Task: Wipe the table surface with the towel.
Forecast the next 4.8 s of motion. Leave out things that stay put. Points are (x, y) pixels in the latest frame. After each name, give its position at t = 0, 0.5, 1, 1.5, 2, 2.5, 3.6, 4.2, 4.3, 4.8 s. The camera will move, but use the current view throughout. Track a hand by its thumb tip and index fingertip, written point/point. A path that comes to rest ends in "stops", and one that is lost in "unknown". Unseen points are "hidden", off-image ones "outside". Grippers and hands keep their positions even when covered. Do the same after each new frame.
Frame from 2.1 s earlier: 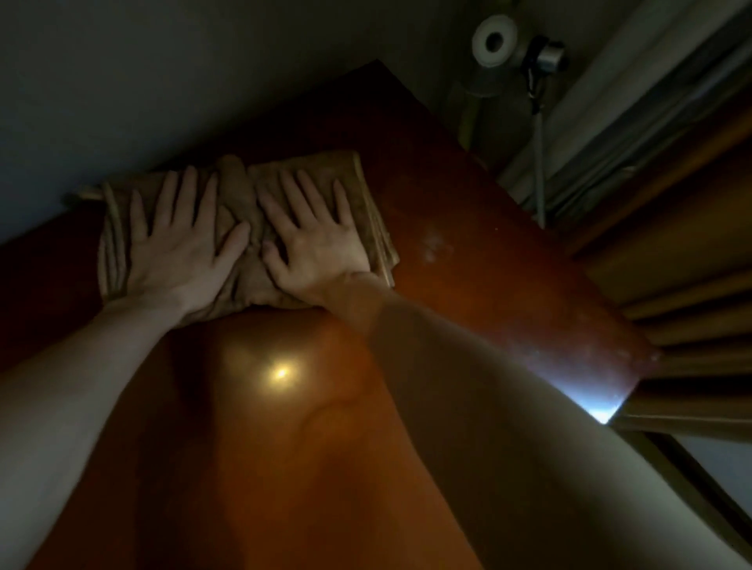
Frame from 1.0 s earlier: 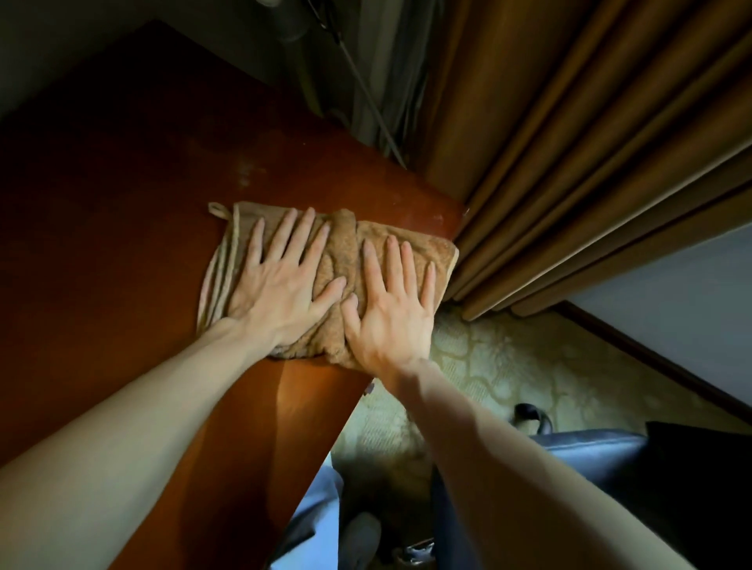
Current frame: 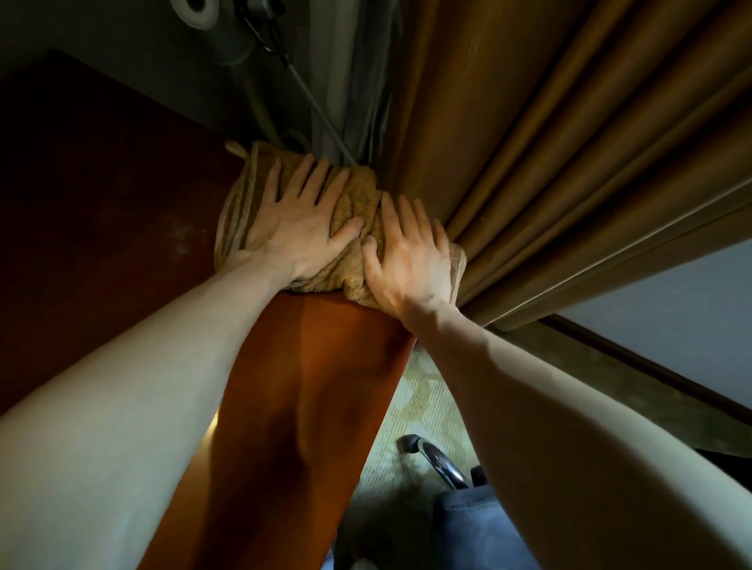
brown towel: (345, 226) (304, 360) (171, 487) (131, 430) (109, 268) (92, 183) (82, 98) (88, 112) (96, 123) (284, 196)
left hand: (359, 217)/(341, 167) (307, 352)/(269, 290) (150, 476)/(103, 402) (99, 423)/(20, 376) (87, 252)/(14, 206) (73, 160)/(1, 126) (75, 71)/(40, 39) (86, 88)/(53, 49) (99, 96)/(72, 57) (296, 191)/(277, 142)
right hand: (370, 236)/(390, 196) (324, 365)/(335, 299) (186, 507)/(193, 413) (130, 413)/(165, 323) (107, 255)/(141, 189) (90, 164)/(120, 112) (89, 77)/(117, 58) (104, 91)/(154, 117) (127, 100)/(173, 123) (310, 191)/(339, 196)

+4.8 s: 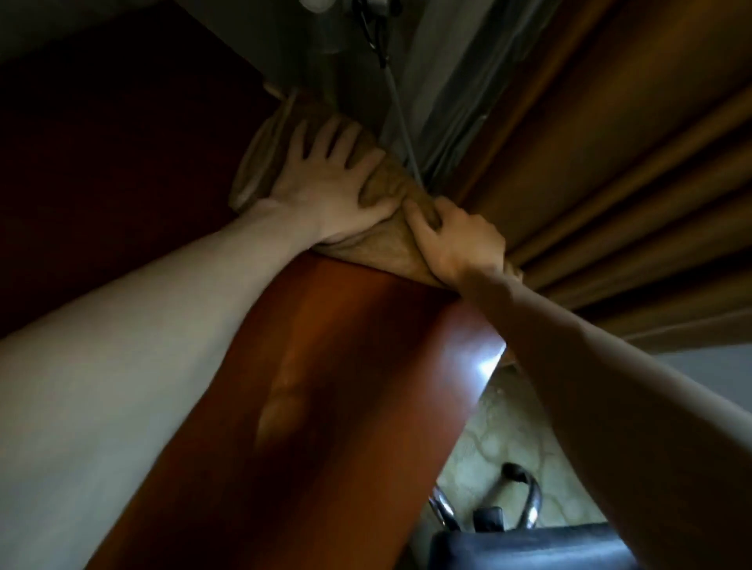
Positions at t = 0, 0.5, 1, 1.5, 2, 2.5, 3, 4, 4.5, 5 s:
brown towel: (376, 200) (430, 252) (454, 265) (468, 315) (456, 390) (388, 491) outside (383, 458) (387, 488) outside
left hand: (396, 199)/(382, 144) (454, 268)/(431, 195) (488, 281)/(465, 214) (519, 361)/(513, 276) (503, 446)/(517, 353) (433, 551)/(463, 482) outside (405, 462)/(406, 387) (415, 489)/(426, 411) outside
right hand: (408, 201)/(426, 212) (473, 253)/(479, 250) (508, 268)/(497, 263) (502, 344)/(477, 322) (461, 469)/(428, 413) (382, 559)/(375, 503) outside (451, 481)/(471, 423) (428, 561)/(446, 467) outside

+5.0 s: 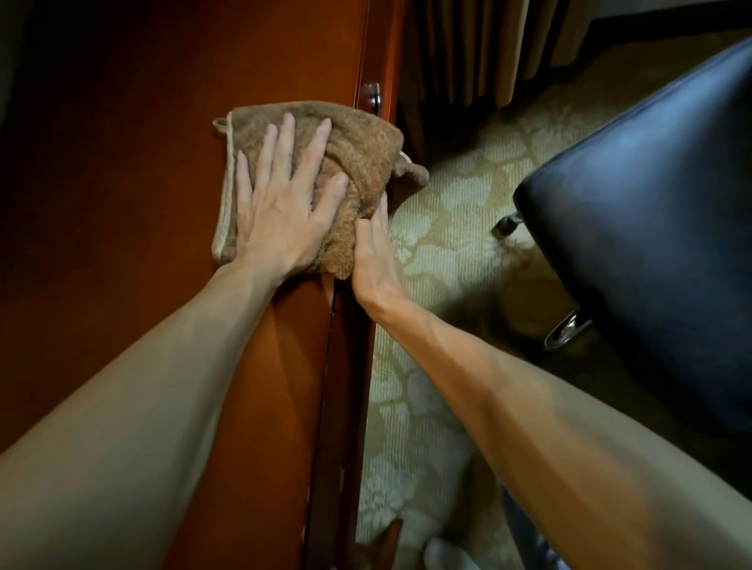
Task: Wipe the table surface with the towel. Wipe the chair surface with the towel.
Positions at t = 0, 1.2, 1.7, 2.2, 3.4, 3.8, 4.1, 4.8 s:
brown towel: (315, 188) outside outside outside outside outside outside hidden
left hand: (339, 176)/(322, 122) outside/(275, 533) outside outside outside outside outside unknown
right hand: (358, 208)/(377, 181) outside/(333, 541) outside outside outside outside outside unknown

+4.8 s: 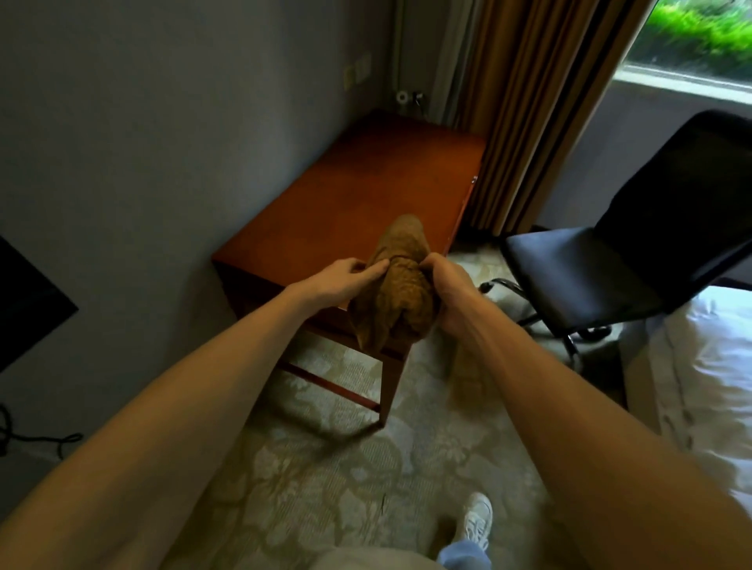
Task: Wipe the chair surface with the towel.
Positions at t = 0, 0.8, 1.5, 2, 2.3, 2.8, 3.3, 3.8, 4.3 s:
brown towel: (395, 286) (507, 220) (600, 209) (668, 204) outside outside outside outside outside
black office chair: (635, 253) (635, 253) (635, 253) (635, 253) (635, 253) (635, 253) (635, 253) (638, 231) (621, 212)
left hand: (391, 259)/(375, 266) (496, 254)/(490, 177) (582, 194)/(599, 190) (667, 186)/(673, 192) (742, 195)/(749, 194) (738, 179)/(734, 184) outside outside (734, 140)/(750, 129)
right hand: (419, 271)/(409, 272) (529, 197)/(513, 203) (629, 193)/(616, 195) (665, 203)/(681, 182) outside outside outside outside outside

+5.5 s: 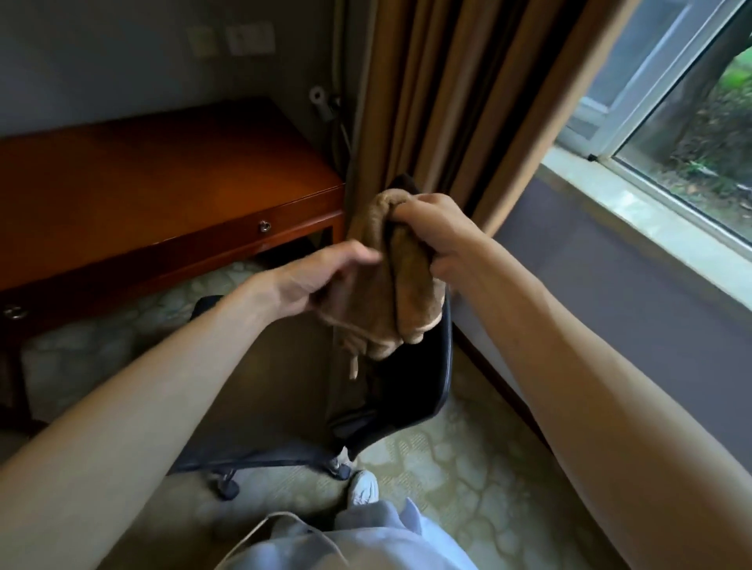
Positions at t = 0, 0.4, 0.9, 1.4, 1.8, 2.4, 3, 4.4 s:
brown towel: (382, 276) (367, 360) (408, 373) (404, 290) (394, 231) (412, 234) (371, 174) (428, 212)
black office chair: (329, 376) (329, 376) (329, 376) (329, 376) (329, 376) (367, 268) (382, 242) (409, 288)
left hand: (379, 253)/(387, 258) (359, 338)/(367, 337) (455, 380)/(411, 342) (435, 278)/(404, 267) (414, 219)/(385, 209) (437, 219)/(410, 200) (384, 150)/(355, 142) (457, 198)/(439, 203)
right hand: (385, 221)/(379, 218) (378, 288)/(388, 285) (451, 331)/(444, 311) (470, 276)/(467, 287) (445, 243)/(442, 260) (434, 194)/(425, 218) (391, 205)/(395, 198) (433, 245)/(446, 246)

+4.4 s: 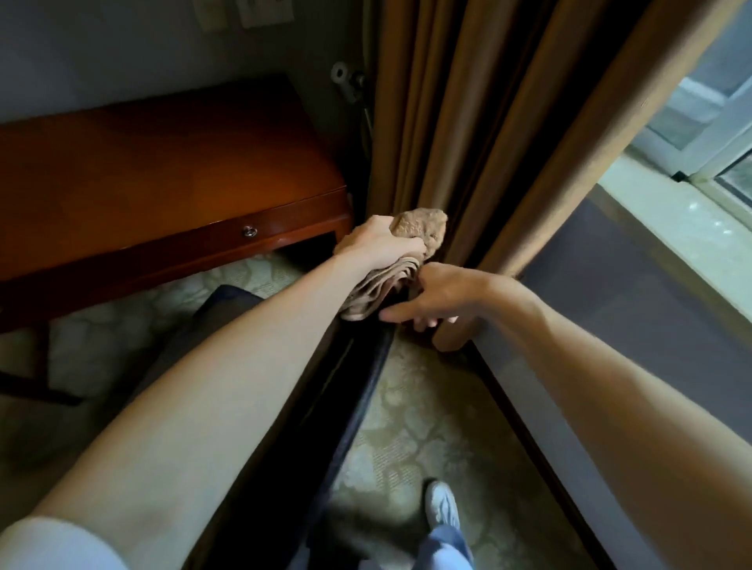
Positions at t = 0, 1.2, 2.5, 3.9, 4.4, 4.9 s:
brown towel: (394, 259) (413, 211) (447, 200) (402, 254) (399, 297) (415, 342)
black office chair: (300, 405) (454, 406) (465, 389) (400, 387) (396, 426) (414, 443)
left hand: (431, 247)/(417, 244) (420, 131)/(398, 156) (363, 379)/(356, 381) (362, 359)/(315, 389) (361, 357)/(310, 387) (315, 409)/(326, 399)
right hand: (378, 318)/(403, 316) (457, 183)/(446, 193) (462, 154)/(448, 165) (368, 210)/(374, 221) (368, 254)/(377, 256) (393, 304)/(394, 289)

